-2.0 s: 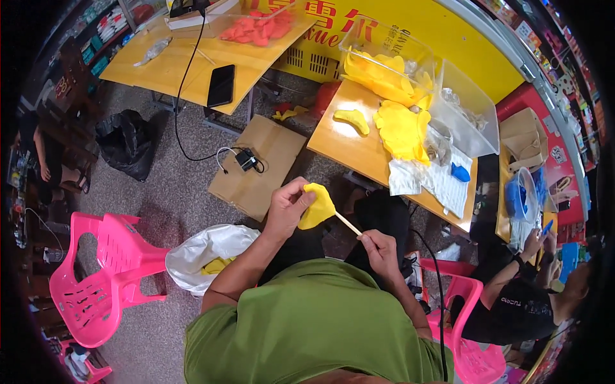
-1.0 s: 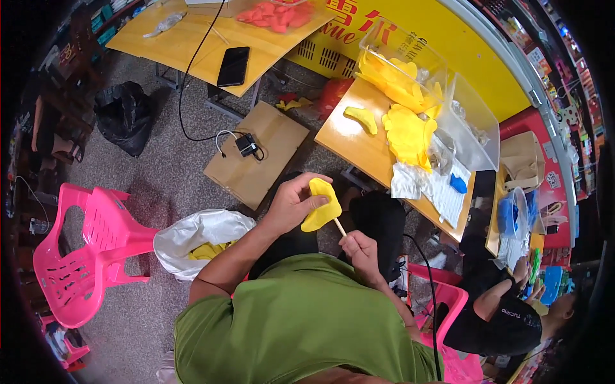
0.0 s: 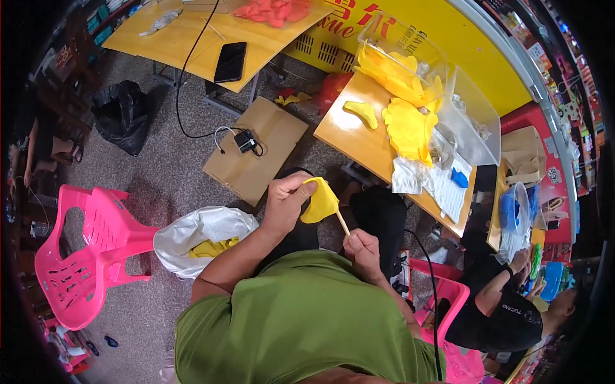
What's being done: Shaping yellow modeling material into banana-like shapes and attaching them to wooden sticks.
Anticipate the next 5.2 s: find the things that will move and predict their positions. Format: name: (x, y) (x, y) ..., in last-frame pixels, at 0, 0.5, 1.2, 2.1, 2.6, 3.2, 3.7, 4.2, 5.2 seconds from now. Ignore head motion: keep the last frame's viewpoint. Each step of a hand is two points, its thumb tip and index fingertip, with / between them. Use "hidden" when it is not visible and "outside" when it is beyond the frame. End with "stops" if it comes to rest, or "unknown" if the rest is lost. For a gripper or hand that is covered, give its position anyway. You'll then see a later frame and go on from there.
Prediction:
yellow banana-shaped fabric cover: (321, 202) (337, 207) (336, 192) (325, 199) (329, 198) (329, 202) (328, 208) (301, 174) (369, 147)
wooden stick: (343, 224) (350, 223) (352, 217) (344, 221) (343, 224) (343, 225) (341, 229) (412, 202) (421, 197)
left hand: (318, 186)/(322, 186) (333, 204)/(336, 199) (327, 186)/(337, 171) (324, 179)/(321, 191) (316, 176)/(322, 187) (326, 184)/(326, 193) (335, 191)/(328, 194) (294, 148)/(302, 152) (364, 132)/(365, 129)
right hand: (351, 236)/(347, 247) (369, 233)/(373, 238) (363, 230)/(360, 235) (350, 231)/(346, 239) (349, 236)/(344, 247) (349, 237)/(345, 247) (348, 237)/(347, 241) (404, 214)/(399, 213) (441, 167)/(445, 161)

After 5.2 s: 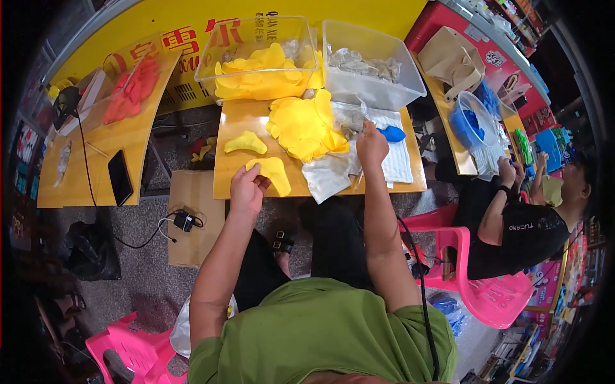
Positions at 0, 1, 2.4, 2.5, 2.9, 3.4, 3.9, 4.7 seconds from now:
wooden stick: (359, 178) (366, 156) stops
small clear plastic bag of filling: (354, 118) (324, 176) (255, 263) (256, 263) (257, 262) (258, 262) (257, 263) (261, 270)
left hand: (256, 164)/(257, 159) (311, 196)/(309, 180) (285, 257)/(283, 238) (285, 257)/(283, 238) (285, 255)/(282, 235) (284, 253)/(281, 241) (285, 255)/(284, 247) (289, 259)/(288, 255)
right hand: (363, 135)/(365, 125) (341, 160)/(334, 161) (298, 252)/(300, 250) (298, 252)/(300, 251) (295, 252)/(295, 252) (295, 261)/(290, 253) (298, 255)/(296, 246) (290, 264)/(288, 251)

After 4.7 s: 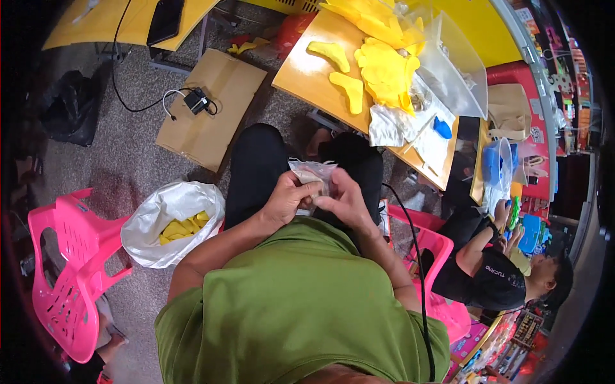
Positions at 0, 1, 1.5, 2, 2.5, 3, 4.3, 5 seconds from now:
yellow banana-shaped fabric cover: (351, 89) (351, 89) (351, 107) (346, 108) (367, 120) (369, 139) (329, 161) (324, 170)
small clear plastic bag of filling: (313, 180) (327, 182) (377, 149) (372, 146) (367, 162) (364, 168) (338, 187) (344, 185)
left hand: (319, 184)/(318, 180) (335, 166)/(329, 165) (359, 94)/(345, 78) (342, 103)/(343, 93) (355, 128)/(357, 121) (356, 152)/(371, 129) (337, 165)/(338, 156) (336, 182)/(335, 169)
right hand: (320, 190)/(323, 176) (329, 181)/(331, 177) (383, 143)/(380, 143) (378, 142)/(375, 141) (374, 158)/(369, 157) (369, 160)/(366, 158) (338, 181)/(340, 172) (334, 182)/(333, 167)

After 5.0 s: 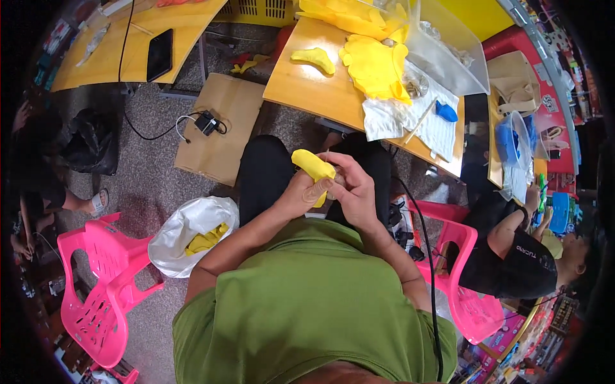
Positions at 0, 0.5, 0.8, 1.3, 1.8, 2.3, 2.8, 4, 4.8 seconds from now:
yellow banana-shaped fabric cover: (316, 170) (330, 163) (326, 156) (321, 154) (324, 158) (325, 159) (324, 169) (330, 166) (331, 164)
small clear plastic bag of filling: (337, 181) (344, 175) (341, 170) (321, 171) (324, 181) (325, 183) (313, 179) (327, 179) (324, 181)
left hand: (329, 180)/(333, 168) (331, 179)/(316, 168) (330, 174)/(323, 173) (318, 163)/(319, 168) (321, 172)/(320, 173) (325, 174)/(318, 178) (311, 163)/(313, 168) (316, 170)/(321, 163) (318, 172)/(317, 169)
right hand: (327, 180)/(323, 166) (340, 170)/(341, 162) (336, 170)/(340, 164) (327, 184)/(327, 166) (340, 168)/(339, 166) (337, 176)/(339, 173) (324, 181)/(329, 173) (337, 168)/(336, 160) (335, 183)/(334, 177)

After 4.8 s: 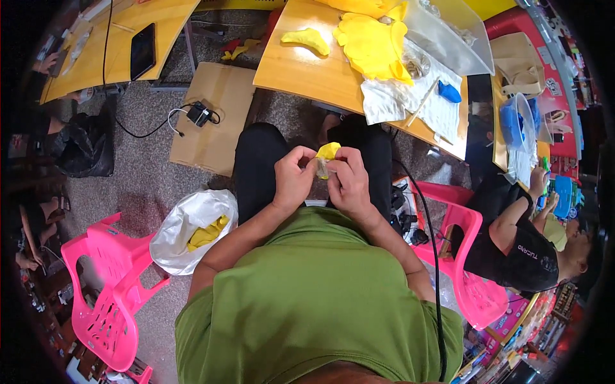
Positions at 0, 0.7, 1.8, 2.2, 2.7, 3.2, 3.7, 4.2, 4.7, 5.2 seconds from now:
yellow banana-shaped fabric cover: (329, 152) (328, 151) (331, 155) (330, 156) (325, 164) (319, 163) (316, 174) (314, 164) stops
small clear plastic bag of filling: (323, 169) (320, 169) (330, 181) (329, 180) (315, 180) (311, 183) (304, 185) (311, 179) (309, 176) (307, 173)
left hand: (316, 160)/(315, 157) (317, 159)/(316, 157) (325, 171)/(324, 159) (335, 187)/(329, 168) (315, 179)/(309, 171) (318, 186)/(317, 175) (306, 186)/(301, 180) (306, 176)/(308, 159) (309, 171)/(307, 154) (312, 174)/(310, 156)
right hand: (335, 172)/(333, 165) (331, 178)/(327, 173) (335, 166)/(334, 165) (339, 164)/(337, 164) (335, 168)/(331, 169) (328, 169)/(325, 172) (324, 178)/(324, 182) (315, 178)/(321, 177) (317, 173)/(322, 171) (317, 173)/(321, 171)

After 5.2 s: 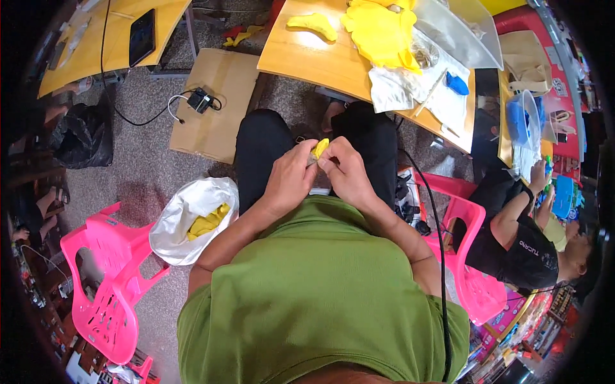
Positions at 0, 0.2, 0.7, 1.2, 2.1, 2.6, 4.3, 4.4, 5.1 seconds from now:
yellow banana-shaped fabric cover: (320, 149) (316, 152) (316, 149) (316, 153) (313, 156) (312, 158) (309, 159) (309, 159) (310, 166)
small clear plastic bag of filling: (312, 160) (306, 157) (300, 155) (306, 164) (305, 166) (302, 163) (307, 177) (307, 177) hidden
left hand: (318, 162)/(316, 143) (314, 156)/(311, 144) (311, 154)/(307, 148) (305, 152)/(316, 145) (313, 169)/(313, 145) (309, 163)/(309, 142) (303, 164)/(305, 154) (302, 163)/(304, 153) (303, 159)/(311, 154)

